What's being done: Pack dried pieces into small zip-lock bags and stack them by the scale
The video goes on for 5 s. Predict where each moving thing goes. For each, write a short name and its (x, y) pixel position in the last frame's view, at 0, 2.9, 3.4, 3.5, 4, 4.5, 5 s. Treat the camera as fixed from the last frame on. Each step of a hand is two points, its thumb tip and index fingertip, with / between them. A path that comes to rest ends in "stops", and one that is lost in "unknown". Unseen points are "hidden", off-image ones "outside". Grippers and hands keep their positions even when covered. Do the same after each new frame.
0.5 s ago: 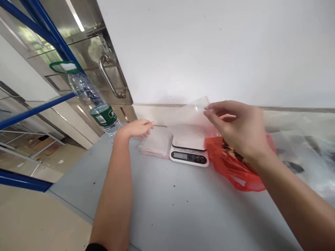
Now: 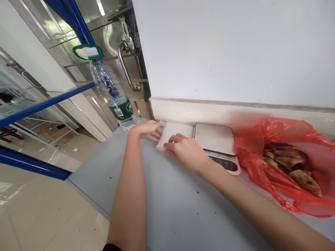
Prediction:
empty clear zip-lock bag: (176, 133) (162, 134) stops
clear zip-lock bag for dried pieces: hidden outside outside outside outside outside (273, 134)
left hand: (167, 124)/(165, 131) (290, 162)/(277, 163) (280, 161)/(276, 158) (303, 168)/(299, 166) (316, 156)/(297, 155) outside/(301, 145) (228, 108)/(220, 114)
right hand: (170, 147)/(167, 153) outside outside unknown

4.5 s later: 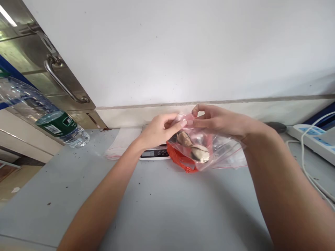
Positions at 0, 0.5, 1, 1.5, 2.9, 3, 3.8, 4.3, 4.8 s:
clear zip-lock bag for dried pieces: (193, 143) (160, 128) (157, 137) (154, 134) (179, 116) (183, 116) (181, 105) (135, 112) (119, 141)
left hand: (189, 123)/(177, 132) (147, 113)/(143, 119) (165, 140)/(161, 146) (150, 132)/(150, 137) (178, 97)/(174, 108) (184, 95)/(179, 105) (155, 79)/(153, 93) (112, 120)/(113, 124) (107, 137)/(110, 140)
right hand: (180, 131)/(192, 123) (175, 143)/(177, 137) (158, 141)/(172, 141) (165, 139)/(180, 138) (210, 128)/(207, 132) (209, 128)/(207, 132) (194, 115)/(209, 119) (154, 116)/(155, 118) (121, 155)/(126, 161)

